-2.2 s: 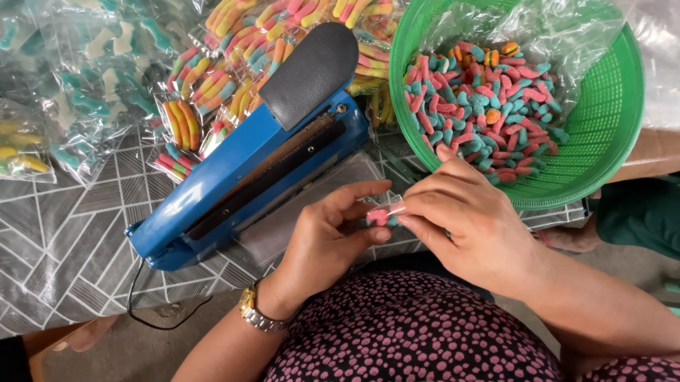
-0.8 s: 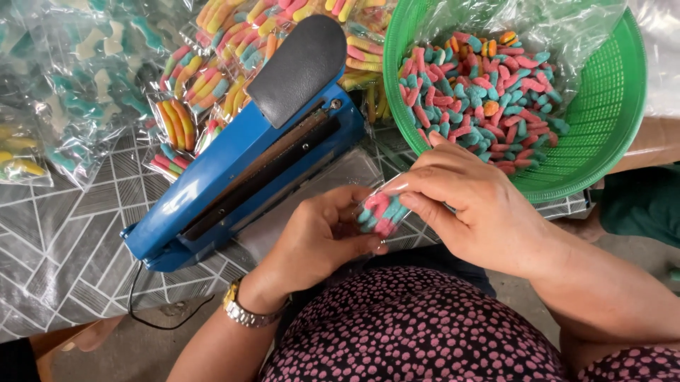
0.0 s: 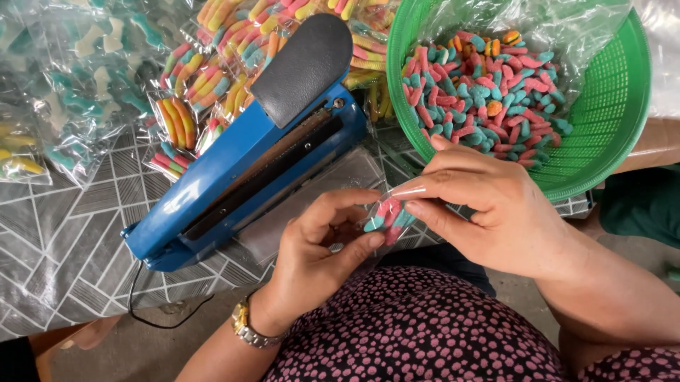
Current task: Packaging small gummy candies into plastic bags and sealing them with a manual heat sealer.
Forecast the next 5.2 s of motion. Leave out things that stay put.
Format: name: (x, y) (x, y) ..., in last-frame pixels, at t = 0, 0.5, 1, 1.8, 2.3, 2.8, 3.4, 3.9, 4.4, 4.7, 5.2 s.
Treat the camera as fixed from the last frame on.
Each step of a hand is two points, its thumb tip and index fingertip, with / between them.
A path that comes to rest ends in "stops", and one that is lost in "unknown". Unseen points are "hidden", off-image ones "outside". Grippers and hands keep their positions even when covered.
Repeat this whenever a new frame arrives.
small clear plastic bag of gummy worms: (387, 221) (385, 226) (388, 231) (355, 217) (347, 212) (321, 212) (342, 209) (290, 190) (277, 194) (268, 192) (266, 194)
left hand: (382, 241)/(376, 198) (379, 234)/(382, 210) (382, 240)/(379, 221) (373, 235)/(368, 205) (362, 226)/(358, 199) (345, 225)/(342, 212) (361, 233)/(360, 222) (315, 204)/(312, 191) (289, 207)/(299, 206) (282, 206)/(299, 210) (270, 204)/(294, 204)
right hand: (408, 204)/(392, 194) (409, 218)/(388, 208) (404, 213)/(383, 202) (369, 227)/(375, 228) (364, 223)/(413, 240) (335, 226)/(387, 247) (433, 194)/(404, 178) (322, 235)/(288, 187) (297, 238)/(263, 168) (280, 232)/(266, 179) (166, 91)/(197, 26)

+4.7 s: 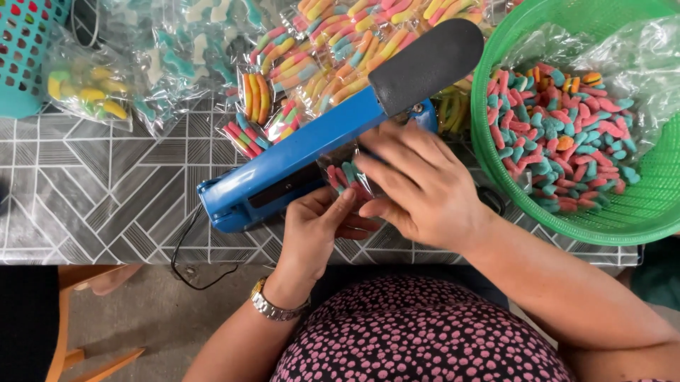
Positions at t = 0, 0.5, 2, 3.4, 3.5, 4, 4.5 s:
blue manual heat sealer: (323, 151) (319, 156) (322, 166) (322, 165) (322, 165) (319, 155) (319, 155)
right hand: (361, 214)/(357, 163) (286, 64)/(327, 12) (326, 82)/(336, 62) (328, 84)/(341, 75) (328, 84)/(339, 74) (323, 47)/(337, 56) (374, 174)/(349, 145)

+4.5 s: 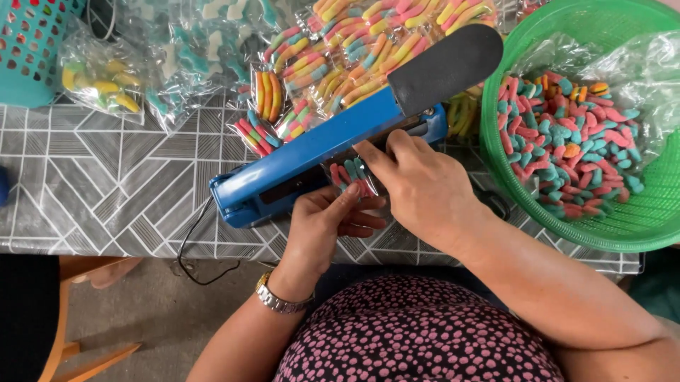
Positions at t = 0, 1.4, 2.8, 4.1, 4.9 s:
left hand: (356, 185)/(374, 196) (350, 179)/(361, 179) (351, 186)/(364, 191) (356, 190)/(362, 181) (358, 203)/(370, 200)
right hand: (385, 171)/(362, 142) (377, 165)/(379, 160) (386, 141)/(384, 159) (372, 157)/(367, 157) (328, 69)/(357, 38)

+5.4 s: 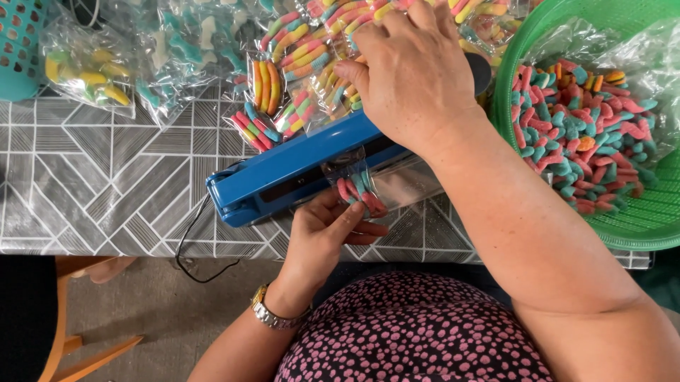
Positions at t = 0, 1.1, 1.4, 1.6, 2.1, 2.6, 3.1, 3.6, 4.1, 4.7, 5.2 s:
small clear plastic bag of gummy worms: (355, 185) (355, 184) (355, 186) (355, 185) (355, 185) (354, 184) (355, 183) (354, 183) (352, 184) (349, 162) (355, 187)
right hand: (342, 66)/(357, 36) (344, 74)/(350, 42) (344, 74)/(347, 41) (343, 72)/(347, 38) (346, 75)/(349, 43) (347, 78)/(348, 44) (346, 70)/(353, 45) (390, 104)/(387, 83) (383, 188)/(359, 141) (353, 197)/(317, 163) (379, 169)/(360, 143)

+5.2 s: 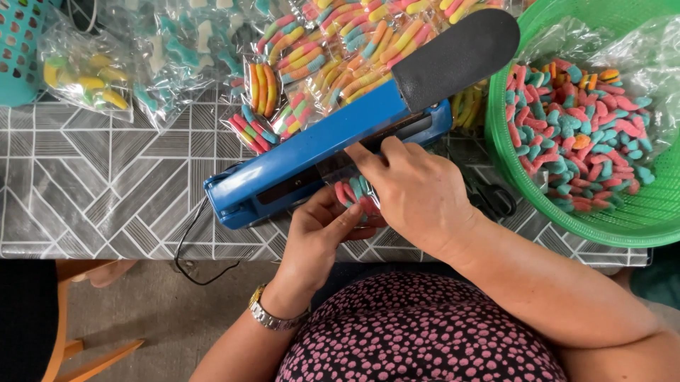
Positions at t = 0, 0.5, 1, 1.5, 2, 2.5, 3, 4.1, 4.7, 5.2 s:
small clear plastic bag of gummy worms: (351, 186) (356, 189) (354, 185) (369, 195) (367, 197) (374, 201) (388, 195) (405, 207) (420, 201) (412, 200)
left hand: (358, 207)/(364, 197) (349, 192)/(359, 168) (350, 185)/(359, 168) (374, 218)/(349, 150) (377, 207)/(376, 197) (368, 198)/(358, 179) (390, 217)/(349, 161) (403, 198)/(397, 203) (405, 200)/(406, 201) (387, 204)/(389, 198)
right hand: (375, 168)/(355, 142) (391, 162)/(373, 136) (389, 156)/(380, 137) (391, 181)/(374, 171) (382, 200)/(380, 196) (378, 215)/(387, 211) (403, 183)/(399, 176) (408, 180)/(412, 187) (462, 189)/(473, 148) (615, 128)/(607, 89)

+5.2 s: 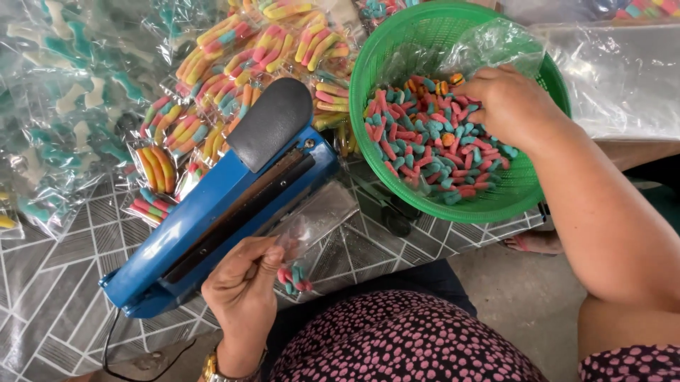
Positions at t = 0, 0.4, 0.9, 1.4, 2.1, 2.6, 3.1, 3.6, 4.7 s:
small clear plastic bag of gummy worms: (306, 239) (307, 236) (308, 237) (308, 235) (311, 233) (306, 238) (305, 238) (297, 248) (282, 263)
bunch of pink and blue gummy worms: hidden (490, 102) (478, 90) (489, 88) (509, 117) (490, 107) (478, 120) (356, 207) (307, 239)
left hand: (284, 250)/(285, 244) (284, 247)/(287, 242) (283, 248)/(286, 242) (282, 250)/(285, 242) (284, 247)/(287, 243) (279, 250)/(280, 253) (283, 247)/(286, 239) (287, 247)/(295, 248) (284, 267)/(294, 252)
right hand: (473, 122)/(457, 92) (489, 106)/(499, 102) (470, 97)/(487, 89) (494, 100)/(498, 89) (504, 127)/(508, 111) (499, 121)/(495, 100) (483, 131)/(482, 109) (385, 213)/(365, 178) (330, 233)/(302, 221)

